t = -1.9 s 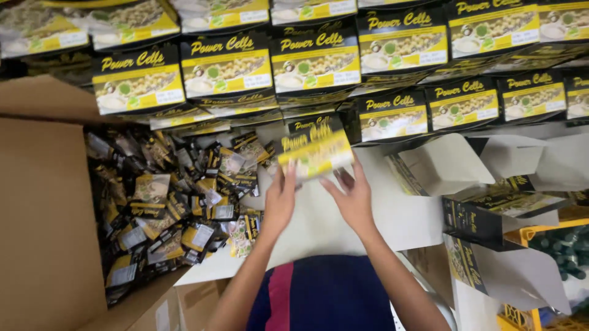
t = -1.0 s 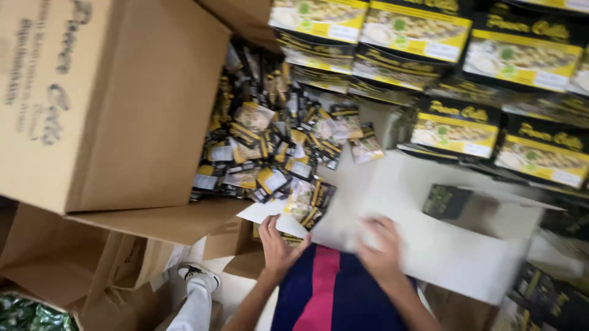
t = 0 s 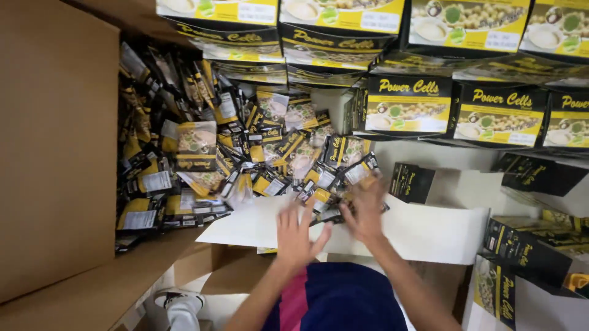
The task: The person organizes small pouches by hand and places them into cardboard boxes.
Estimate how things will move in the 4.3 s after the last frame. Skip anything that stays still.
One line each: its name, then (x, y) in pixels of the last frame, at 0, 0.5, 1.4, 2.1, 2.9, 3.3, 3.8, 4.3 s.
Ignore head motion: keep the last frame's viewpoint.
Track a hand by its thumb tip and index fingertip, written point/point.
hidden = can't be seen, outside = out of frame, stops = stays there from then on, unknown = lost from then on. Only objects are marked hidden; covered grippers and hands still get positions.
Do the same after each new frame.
open Power Cells box: (434, 187) (434, 187) (434, 187) (434, 187) (434, 187) (434, 187) (434, 187) (471, 193)
left hand: (331, 224)/(316, 200) (310, 188)/(294, 163) (338, 228)/(321, 196) (331, 228)/(321, 195) (312, 250)/(289, 226) (319, 236)/(305, 222) (341, 232)/(334, 201) (375, 220)/(371, 187)
right hand: (341, 202)/(353, 177) (325, 198)/(342, 170) (344, 192)/(362, 175) (350, 189)/(372, 165) (342, 216)/(363, 192) (340, 215)/(364, 185) (338, 198)/(355, 175) (454, 214)/(466, 207)

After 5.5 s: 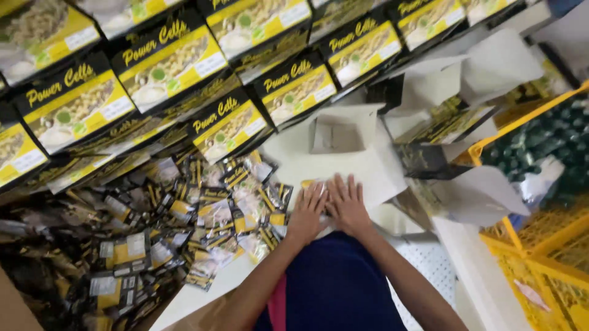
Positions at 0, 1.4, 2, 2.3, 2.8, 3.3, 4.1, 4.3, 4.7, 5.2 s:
open Power Cells box: (341, 132) (341, 132) (337, 143) (336, 141) (334, 153) stops
black and yellow pouch: (311, 188) (317, 146) hidden hidden hidden hidden hidden hidden hidden hidden
black and yellow pouch: (335, 199) (333, 138) (320, 153) (319, 151) (327, 154) (327, 154) hidden hidden hidden hidden
black and yellow pouch: hidden hidden hidden hidden (249, 204) (292, 195) (349, 173) (341, 160) (327, 157) (324, 160)
black and yellow pouch: hidden hidden hidden hidden (274, 191) (315, 196) (419, 183) (387, 168) (349, 153) (341, 154)
left hand: (330, 220)/(327, 191) (317, 174)/(314, 162) (304, 149)/(320, 149) (304, 150)/(318, 147) (269, 208)/(259, 194) (305, 216)/(299, 194) (337, 207)/(349, 179) (347, 173)/(348, 156) (336, 174)/(332, 161) (327, 183)/(329, 157)
right hand: (331, 206)/(335, 181) (331, 145)/(336, 147) (322, 167)/(314, 150) (323, 170)/(320, 149) (290, 205)/(283, 193) (316, 209)/(323, 189) (421, 197)/(420, 187) (395, 181)/(396, 168) (344, 161)/(342, 158) (346, 168)/(340, 165)

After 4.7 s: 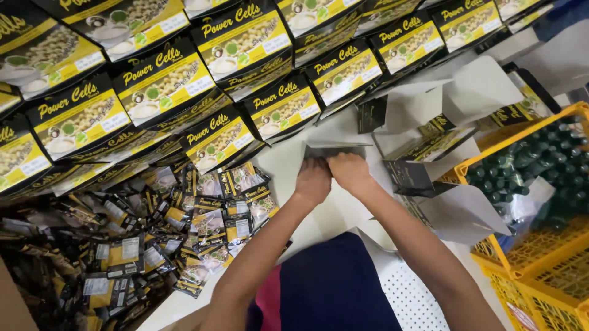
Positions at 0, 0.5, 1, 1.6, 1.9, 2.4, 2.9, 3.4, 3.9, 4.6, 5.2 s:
open Power Cells box: (334, 156) (334, 156) (334, 156) (334, 156) (334, 156) (334, 156) (334, 156) (334, 156) (321, 163) (311, 167) (311, 167)
black and yellow pouch: hidden hidden (271, 233) (284, 233) (282, 220) (295, 236) (312, 170) (304, 157) hidden hidden hidden
black and yellow pouch: hidden hidden (267, 198) (317, 209) (318, 202) (347, 216) (321, 174) (324, 152) hidden hidden hidden
black and yellow pouch: hidden hidden hidden hidden hidden hidden hidden hidden hidden (246, 205) (278, 210)
black and yellow pouch: hidden hidden hidden hidden hidden hidden hidden hidden hidden (257, 183) (291, 188)
left hand: (327, 177)/(322, 166) (316, 186)/(316, 161) (277, 242)/(270, 227) (281, 235)/(271, 230) (299, 250)/(298, 219) (289, 244)/(294, 228) (320, 183)/(321, 170) (313, 169)/(306, 157) (298, 178)/(321, 178) (266, 207)/(259, 189) (284, 241)/(286, 226)
right hand: (333, 165)/(332, 161) (334, 172)/(329, 169) (281, 219)/(277, 202) (317, 226)/(323, 205) (304, 217)/(307, 193) (351, 218)/(355, 211) (335, 179)/(331, 168) (316, 161)/(318, 159) (305, 167)/(312, 168) (273, 197)/(272, 187) (302, 200)/(302, 197)

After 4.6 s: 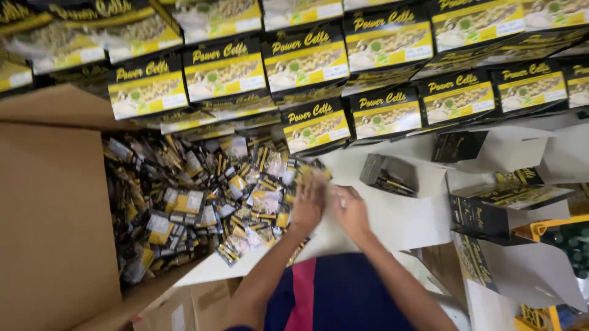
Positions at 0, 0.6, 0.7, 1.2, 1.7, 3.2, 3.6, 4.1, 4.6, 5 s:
open Power Cells box: (391, 175) (391, 175) (391, 175) (391, 175) (391, 175) (376, 175) (369, 202) stops
black and yellow pouch: (302, 191) (330, 207) (336, 213) (330, 219) (396, 193) hidden hidden hidden hidden hidden
black and yellow pouch: (319, 175) (359, 191) (368, 209) (355, 220) (461, 237) (366, 178) hidden hidden hidden hidden
black and yellow pouch: hidden hidden hidden hidden hidden (296, 211) (302, 214) (304, 225) (347, 254) (380, 290)
black and yellow pouch: hidden hidden hidden hidden hidden hidden hidden (331, 210) (373, 240) (435, 280)
left hand: (320, 200)/(319, 181) (327, 238)/(333, 225) (329, 243)/(336, 229) (329, 242)/(336, 216) (390, 211)/(403, 190) (359, 171)/(385, 167) (307, 222)/(303, 214) (299, 232)/(298, 223) (352, 264)/(359, 237) (395, 298)/(391, 284)
right hand: (337, 193)/(338, 184) (364, 206)/(366, 203) (368, 233)/(369, 228) (346, 237)/(357, 210) (462, 248)/(468, 236) (367, 173)/(368, 167) (350, 210)/(350, 205) (336, 219)/(337, 212) (359, 254)/(359, 234) (419, 294)/(429, 271)

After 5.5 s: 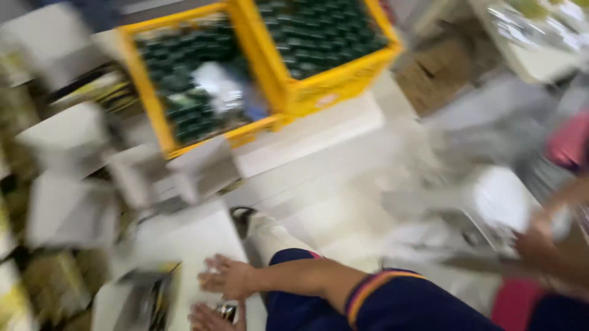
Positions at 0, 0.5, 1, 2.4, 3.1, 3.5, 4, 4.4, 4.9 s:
open Power Cells box: (147, 296) (147, 296) (147, 296) (147, 296) (147, 296) (147, 296) (147, 296) (147, 296) (94, 328)
black and yellow pouch: (224, 314) outside outside hidden hidden hidden hidden hidden hidden
black and yellow pouch: (214, 274) outside outside hidden hidden hidden hidden hidden hidden
left hand: (238, 300)/(199, 305) outside outside outside outside outside outside outside outside
right hand: (222, 298)/(201, 288) outside outside outside outside outside outside outside outside

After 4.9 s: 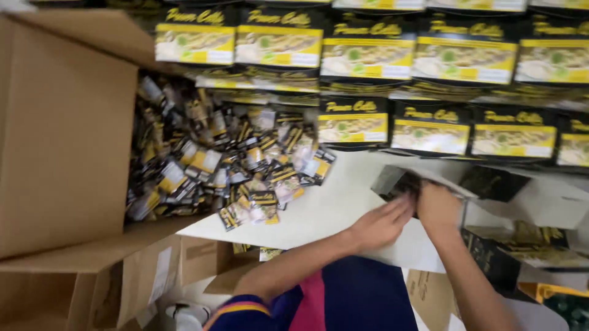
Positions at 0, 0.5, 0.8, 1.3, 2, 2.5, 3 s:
open Power Cells box: (410, 188) (382, 190) (382, 190) (382, 190) (382, 190) (382, 190) (387, 182)
black and yellow pouch: (286, 182) (264, 186) (292, 203) (307, 215) (380, 232) (368, 170) hidden
black and yellow pouch: (318, 165) (300, 173) (330, 208) (342, 232) (412, 266) (392, 179) (386, 175)
left hand: (391, 221)/(401, 203) (266, 209)/(263, 189) (278, 220)/(288, 205) (314, 244)/(318, 216) (361, 238)/(386, 227) (379, 184)/(380, 171) (369, 193)/(355, 166)
right hand: (417, 195)/(422, 185) (295, 201)/(295, 181) (331, 221)/(334, 212) (318, 240)/(334, 223) (413, 273)/(415, 268) (402, 196)/(401, 185) (393, 185)/(391, 178)

